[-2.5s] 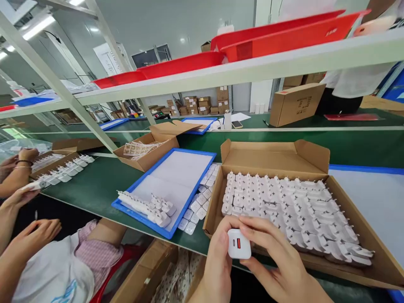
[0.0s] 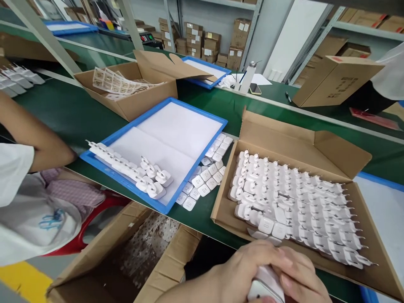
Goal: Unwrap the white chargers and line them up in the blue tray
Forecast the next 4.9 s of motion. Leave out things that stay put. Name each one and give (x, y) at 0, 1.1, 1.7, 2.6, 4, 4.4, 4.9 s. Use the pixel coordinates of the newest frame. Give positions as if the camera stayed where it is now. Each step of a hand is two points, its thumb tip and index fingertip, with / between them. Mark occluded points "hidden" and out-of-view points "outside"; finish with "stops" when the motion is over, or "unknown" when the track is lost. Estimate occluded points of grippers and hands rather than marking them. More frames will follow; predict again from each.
white USB charger: hidden hidden hidden (296, 264) (311, 278) (307, 276) (305, 273)
tan adhesive backing film: hidden hidden hidden (295, 262) (312, 276) (308, 274) (306, 272)
left hand: outside/(294, 268) (170, 185)/(163, 168) (189, 173)/(175, 180) (283, 271)/(285, 242) (310, 302)/(323, 264) (305, 292)/(321, 272) (308, 289)/(314, 264)
right hand: (275, 291)/(270, 277) (233, 214)/(226, 208) (318, 239)/(305, 223) (303, 277)/(314, 263) (328, 294)/(327, 302) (317, 295)/(319, 298) (319, 289)/(325, 299)

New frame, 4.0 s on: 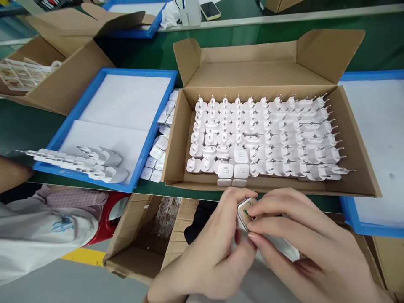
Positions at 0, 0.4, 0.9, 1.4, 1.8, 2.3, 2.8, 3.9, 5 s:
white USB charger: (246, 215) (245, 214) (245, 211) (242, 210) (240, 211) (238, 211) (237, 210) (239, 211) (220, 266)
tan adhesive backing film: (248, 212) (246, 211) (246, 209) (243, 209) (241, 209) (239, 210) (238, 208) (239, 209) hidden
left hand: (250, 235)/(262, 197) (245, 227)/(261, 205) (248, 224)/(258, 199) (249, 218)/(258, 197) (246, 220)/(256, 201) (243, 219)/(254, 203) (243, 219)/(252, 201) (244, 219)/(253, 199) (233, 287)/(242, 250)
right hand: (259, 225)/(250, 235) (253, 228)/(248, 233) (256, 222)/(255, 231) (257, 221)/(253, 231) (254, 221)/(250, 231) (252, 221)/(249, 235) (252, 221)/(251, 236) (252, 223)/(248, 235) (241, 212)/(245, 226)

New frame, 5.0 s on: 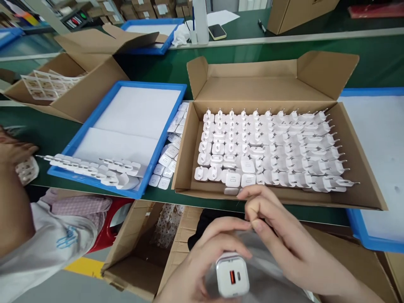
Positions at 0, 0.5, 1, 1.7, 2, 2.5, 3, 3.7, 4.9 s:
white USB charger: (232, 274) (223, 234) (215, 200) (240, 207) (242, 210) (230, 199) (242, 233) (249, 226) (253, 226)
white charger faceplate: (248, 165) (248, 165) (251, 169) (258, 179) (335, 152) (290, 186) (278, 199) (281, 211) (254, 230)
right hand: (252, 220)/(256, 235) (265, 180)/(261, 177) (252, 176)/(246, 162) (264, 181)/(265, 190) (340, 147)/(344, 155) (286, 192)/(297, 186) (275, 213)/(292, 199) (279, 222)/(292, 218) (263, 235)/(256, 239)

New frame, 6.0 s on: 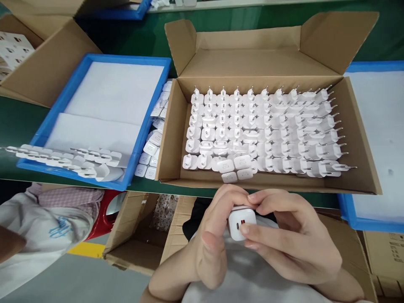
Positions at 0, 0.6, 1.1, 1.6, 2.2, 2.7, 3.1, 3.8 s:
white USB charger: (242, 221) (239, 221) (235, 224) (234, 223) (237, 222) (240, 227) (245, 230) (245, 246)
white charger faceplate: (242, 225) (240, 223) (235, 225) (235, 224) (237, 223) (240, 228) (245, 230) (245, 247)
left hand: (206, 234)/(260, 216) (204, 225)/(257, 210) (216, 211)/(252, 214) (234, 214)/(254, 214) (232, 216)/(256, 210) (235, 234)/(258, 215) (260, 250)/(269, 218) (236, 234)/(263, 240)
right hand: (256, 229)/(243, 234) (256, 224)/(240, 234) (244, 228)/(243, 205) (243, 228)/(257, 201) (246, 225)/(249, 208) (247, 223)/(235, 227) (255, 232)/(238, 231) (258, 250)/(252, 241)

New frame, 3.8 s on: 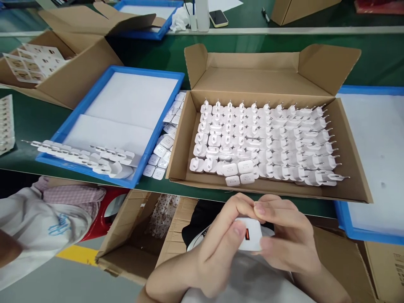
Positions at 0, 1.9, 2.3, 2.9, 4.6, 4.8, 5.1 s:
white USB charger: (206, 108) (202, 110) (193, 92) (171, 145) (101, 129) (119, 132) (132, 120)
left hand: (241, 223)/(264, 230) (204, 116)/(200, 111) (190, 95)/(192, 93) (172, 153)/(172, 136) (122, 126)/(124, 126) (138, 128)/(133, 127) (143, 122)/(136, 116)

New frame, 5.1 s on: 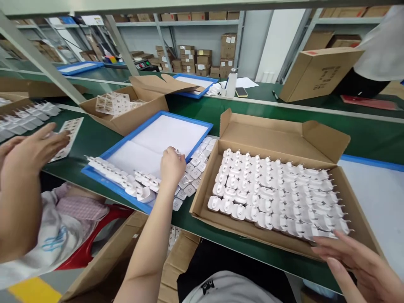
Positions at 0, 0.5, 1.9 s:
white USB charger: (179, 154) (185, 150) (198, 149)
left hand: (183, 155)/(179, 150) (192, 150)/(177, 142) (243, 196)/(233, 165)
right hand: (329, 257)/(331, 232) (349, 263)/(349, 238) (293, 195)/(288, 179)

